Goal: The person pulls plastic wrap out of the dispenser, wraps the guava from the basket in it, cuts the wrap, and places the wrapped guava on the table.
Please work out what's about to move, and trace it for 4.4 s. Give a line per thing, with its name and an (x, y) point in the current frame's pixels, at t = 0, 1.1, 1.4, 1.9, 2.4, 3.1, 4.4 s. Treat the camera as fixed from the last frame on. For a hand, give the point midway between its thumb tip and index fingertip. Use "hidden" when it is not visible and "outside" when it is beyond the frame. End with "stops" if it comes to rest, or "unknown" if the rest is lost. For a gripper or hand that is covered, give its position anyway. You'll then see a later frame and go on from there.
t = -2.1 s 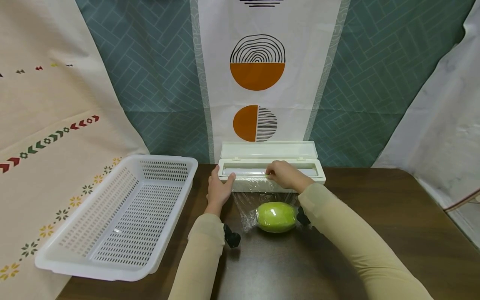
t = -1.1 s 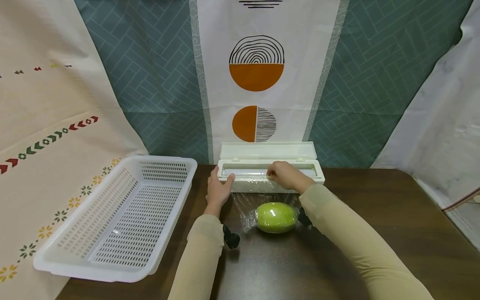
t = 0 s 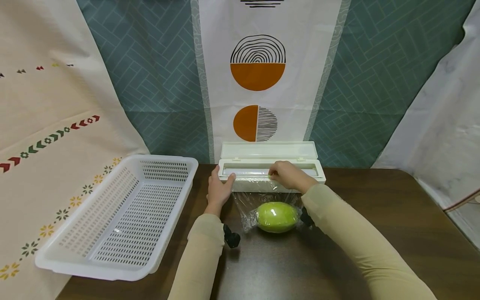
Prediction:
right hand: (267, 178) (277, 177) (278, 177) (279, 177) (280, 177) (282, 177) (286, 176)

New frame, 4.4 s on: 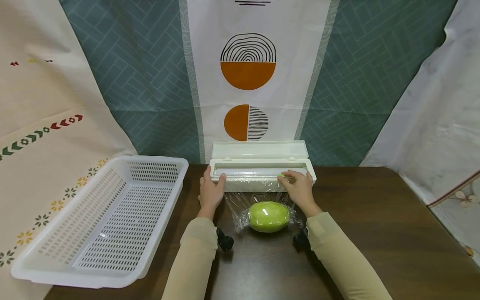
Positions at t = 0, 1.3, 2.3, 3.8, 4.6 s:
green slide cutter of the wrap dispenser: (281, 175) (283, 176) (285, 176) (289, 176) (291, 176)
right hand: (278, 176) (280, 176) (283, 176) (287, 175) (289, 177)

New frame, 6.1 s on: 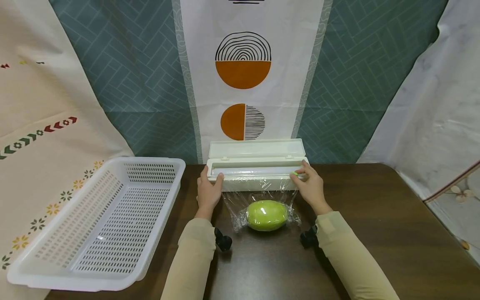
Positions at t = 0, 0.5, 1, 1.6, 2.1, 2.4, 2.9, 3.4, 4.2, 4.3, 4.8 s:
green slide cutter of the wrap dispenser: (294, 174) (295, 174) (296, 174) (299, 174) (300, 174) (301, 174) (301, 173) (303, 173) (305, 173) stops
right hand: (292, 174) (293, 175) (294, 174) (296, 174) (298, 173) (299, 173) (299, 173) (300, 173) (302, 173) stops

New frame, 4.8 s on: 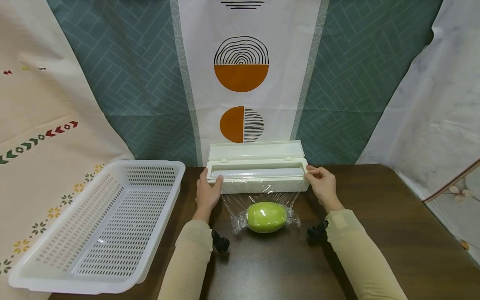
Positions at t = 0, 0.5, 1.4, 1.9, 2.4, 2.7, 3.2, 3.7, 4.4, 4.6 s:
sheet of clear plastic wrap: (262, 198) (262, 198) (262, 198) (263, 200) (265, 202) (265, 204) (267, 208) (267, 213) stops
left hand: (210, 172) (210, 172) (222, 179) (222, 180) (222, 184) (222, 187) (222, 194) (220, 204) (222, 217) (224, 217)
right hand: (304, 173) (308, 171) (300, 180) (305, 185) (308, 192) (309, 196) (313, 207) (314, 217) (311, 226) (310, 224)

